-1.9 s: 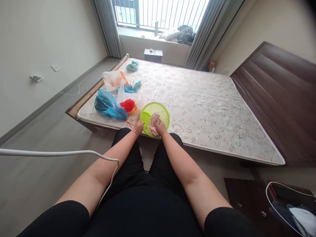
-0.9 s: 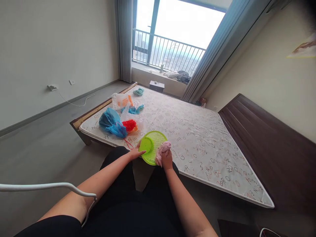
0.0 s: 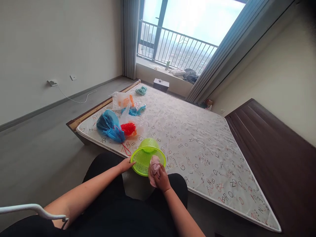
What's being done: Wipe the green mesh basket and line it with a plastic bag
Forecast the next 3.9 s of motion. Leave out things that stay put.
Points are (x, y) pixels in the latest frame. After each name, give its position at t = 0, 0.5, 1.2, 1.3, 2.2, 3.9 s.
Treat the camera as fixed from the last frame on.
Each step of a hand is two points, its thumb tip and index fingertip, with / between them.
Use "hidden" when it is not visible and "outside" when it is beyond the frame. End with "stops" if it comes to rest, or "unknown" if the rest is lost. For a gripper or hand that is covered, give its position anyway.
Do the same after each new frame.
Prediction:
green mesh basket: (148, 157) (149, 158) (157, 154) (158, 155) (159, 153) (150, 142)
pink cloth: (155, 169) (155, 171) (162, 176) (162, 178) (165, 181) (130, 147)
left hand: (137, 163)/(137, 158) (137, 169)/(138, 162) (145, 154)/(145, 155) (147, 156)/(145, 155) (149, 155)/(148, 158) (141, 138)/(140, 134)
right hand: (156, 174)/(155, 165) (158, 177)/(156, 166) (168, 176)/(170, 171) (168, 178)/(170, 172) (172, 183)/(174, 177) (176, 191)/(173, 188)

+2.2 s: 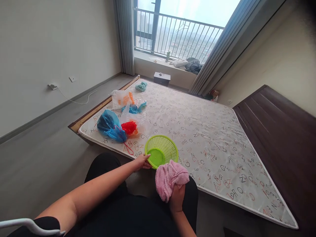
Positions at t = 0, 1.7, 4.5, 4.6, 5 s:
green mesh basket: (161, 152) (152, 141) stops
pink cloth: (170, 178) (133, 147) stops
left hand: (151, 155)/(151, 157) (142, 137)/(142, 132) (110, 158)/(112, 155) stops
right hand: (175, 182)/(178, 176) (180, 191)/(177, 187) unknown

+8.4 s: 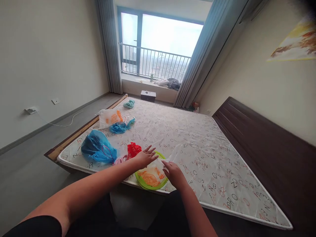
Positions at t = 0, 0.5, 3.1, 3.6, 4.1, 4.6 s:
left hand: (151, 166)/(160, 160) (131, 162)/(135, 163) (156, 176)/(151, 174) (141, 184)/(143, 187) (140, 184)/(141, 188) (135, 182)/(135, 184)
right hand: (164, 170)/(160, 162) (174, 181)/(171, 181) (158, 170)/(159, 169) (165, 185)/(164, 187) unknown

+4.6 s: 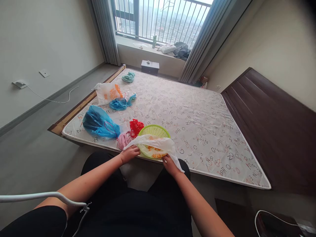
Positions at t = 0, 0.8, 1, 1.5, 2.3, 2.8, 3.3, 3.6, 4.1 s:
green mesh basket: (154, 142) (153, 148) (152, 150) (152, 156) (154, 157) (156, 148) (154, 147) (157, 149) (162, 158)
white plastic bag with orange print: (154, 147) (154, 149) (153, 151) (152, 154) (155, 155) (157, 148) (155, 148) (160, 150) (165, 160)
left hand: (138, 154)/(139, 156) (140, 146)/(140, 135) (138, 142)/(138, 137) (142, 136)/(143, 135) (145, 137)/(143, 137) (144, 146)/(147, 144) (143, 142)/(142, 138) (113, 150)/(114, 146) (102, 154)/(105, 154)
right hand: (164, 158)/(162, 160) (167, 140)/(169, 139) (168, 141)/(168, 142) (168, 145)/(171, 140) (174, 140)/(170, 141) (171, 146)/(169, 144) (158, 144)/(156, 140) (149, 148)/(149, 145) (152, 157)/(151, 150)

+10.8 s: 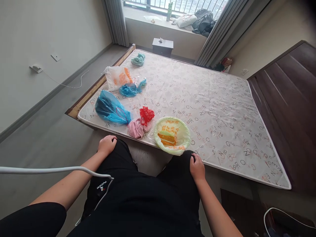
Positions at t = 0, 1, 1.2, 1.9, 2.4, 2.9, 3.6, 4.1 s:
left hand: (115, 139)/(117, 139) (113, 138)/(115, 139) (113, 138)/(115, 139) (113, 138)/(115, 139) (113, 138)/(115, 139) (112, 138)/(115, 139) (132, 133)/(133, 133) (146, 124)/(145, 120)

